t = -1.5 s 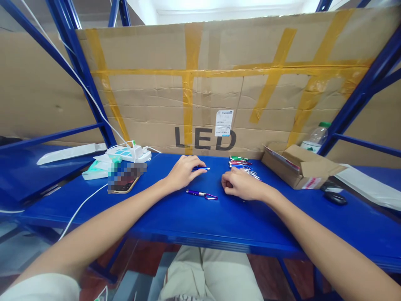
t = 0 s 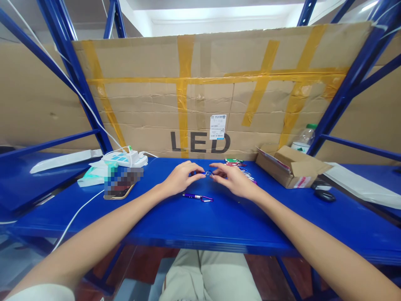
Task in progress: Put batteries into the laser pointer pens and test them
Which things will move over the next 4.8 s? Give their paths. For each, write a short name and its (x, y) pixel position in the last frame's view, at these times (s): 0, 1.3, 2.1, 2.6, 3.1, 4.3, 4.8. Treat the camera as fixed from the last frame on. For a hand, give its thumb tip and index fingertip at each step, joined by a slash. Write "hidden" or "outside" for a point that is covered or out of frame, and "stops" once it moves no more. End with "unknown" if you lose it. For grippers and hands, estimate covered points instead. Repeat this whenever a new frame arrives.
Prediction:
blue laser pointer pen: (200, 173) (202, 174) (200, 170) (195, 179) (195, 188) (201, 191) (200, 184)
blue laser pointer pen: (196, 196) (196, 196) (196, 196) (196, 196) (196, 196) (199, 195) (200, 186)
left hand: (205, 175)/(204, 174) (208, 180)/(205, 176) (204, 173)/(203, 171) (203, 181)/(204, 182) (202, 190)/(201, 190) (195, 200)/(195, 192) (200, 188)/(198, 183)
right hand: (213, 177)/(207, 169) (210, 175)/(207, 179) (210, 175)/(204, 174) (213, 174)/(208, 176) (210, 179)/(204, 183) (204, 200)/(205, 192) (207, 190)/(206, 186)

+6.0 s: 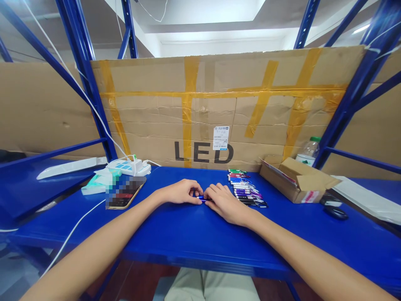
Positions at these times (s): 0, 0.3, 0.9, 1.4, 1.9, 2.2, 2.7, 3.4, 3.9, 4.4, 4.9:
blue laser pointer pen: hidden hidden (204, 198) (204, 198) (204, 198) (204, 198) (204, 198) (204, 198) (207, 201) (211, 193) (213, 191)
blue laser pointer pen: (201, 198) (203, 196) (210, 194) (210, 191) (210, 190) (212, 190) (210, 192) (213, 203) (214, 211) stops
left hand: (203, 204)/(203, 197) (200, 205)/(202, 196) (189, 157)/(202, 168) (182, 154)/(203, 166) (184, 156)/(203, 168) (184, 156)/(202, 168) (185, 156)/(202, 168) (186, 157)/(202, 170) (187, 158)/(202, 170) (186, 158)/(202, 170) (182, 155)/(202, 168)
right hand: (206, 201)/(206, 202) (208, 197)/(206, 197) (209, 197)/(208, 201) (209, 193)/(209, 198) (210, 193)/(209, 198) (210, 193)/(211, 198) (209, 195)/(210, 201) (211, 209)/(208, 205) (210, 198)/(202, 200) (210, 194)/(210, 195) (211, 193)/(214, 200)

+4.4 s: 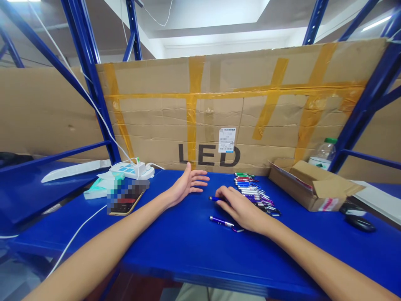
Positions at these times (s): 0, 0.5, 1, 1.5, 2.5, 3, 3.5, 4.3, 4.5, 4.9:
blue laser pointer pen: (217, 199) (220, 196) (220, 196) (220, 199) (219, 198) (218, 199) (218, 199) (218, 202) (219, 209) (219, 211)
left hand: (191, 161)/(208, 174) (187, 158)/(207, 172) (186, 158)/(208, 172) (188, 159)/(209, 174) (189, 159)/(208, 175) (188, 159)/(207, 173) (189, 159)/(208, 174) (198, 164)/(208, 176) (206, 173)/(209, 180) (213, 188)/(211, 196)
right hand: (217, 200)/(216, 202) (218, 199)/(222, 207) (217, 199)/(222, 206) (217, 201)/(221, 208) (217, 201)/(217, 206) (216, 201)/(217, 208) (216, 202)/(218, 209) (216, 205)/(216, 209) (216, 209)/(215, 210) (217, 211)/(223, 213)

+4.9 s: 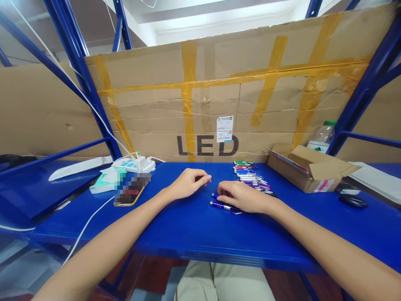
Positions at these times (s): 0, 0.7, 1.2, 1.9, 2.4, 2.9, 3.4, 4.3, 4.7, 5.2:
blue laser pointer pen: (219, 197) (219, 198) (202, 185) (176, 169) (177, 166) (178, 166) (178, 165) hidden hidden hidden
blue laser pointer pen: (224, 207) (225, 207) (204, 188) (177, 170) (178, 168) (179, 168) (179, 168) hidden hidden hidden
left hand: (212, 177)/(210, 184) (223, 211)/(223, 196) (203, 190)/(204, 186) (175, 170)/(176, 167) (176, 167)/(177, 164) (175, 169)/(177, 169) (179, 170)/(179, 168) (188, 175)/(186, 174) stops
right hand: (217, 198)/(222, 199) (224, 187)/(228, 193) (225, 185)/(227, 190) (223, 188)/(225, 192) (222, 190)/(223, 193) (222, 189)/(224, 192) (236, 168)/(236, 173) (256, 196)/(253, 187) (258, 198)/(252, 188) (260, 199)/(253, 191)

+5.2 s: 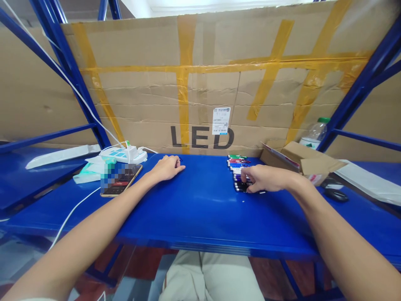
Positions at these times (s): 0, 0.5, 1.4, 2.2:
bunch of black laser pointer pens: (249, 188) (213, 186) stops
left hand: (184, 167)/(177, 168) (186, 167)/(179, 169) (192, 169)/(188, 169) (197, 175)/(192, 176)
right hand: (251, 192)/(245, 184) (211, 191)/(210, 185) (223, 174)/(222, 174) (215, 192)/(213, 190)

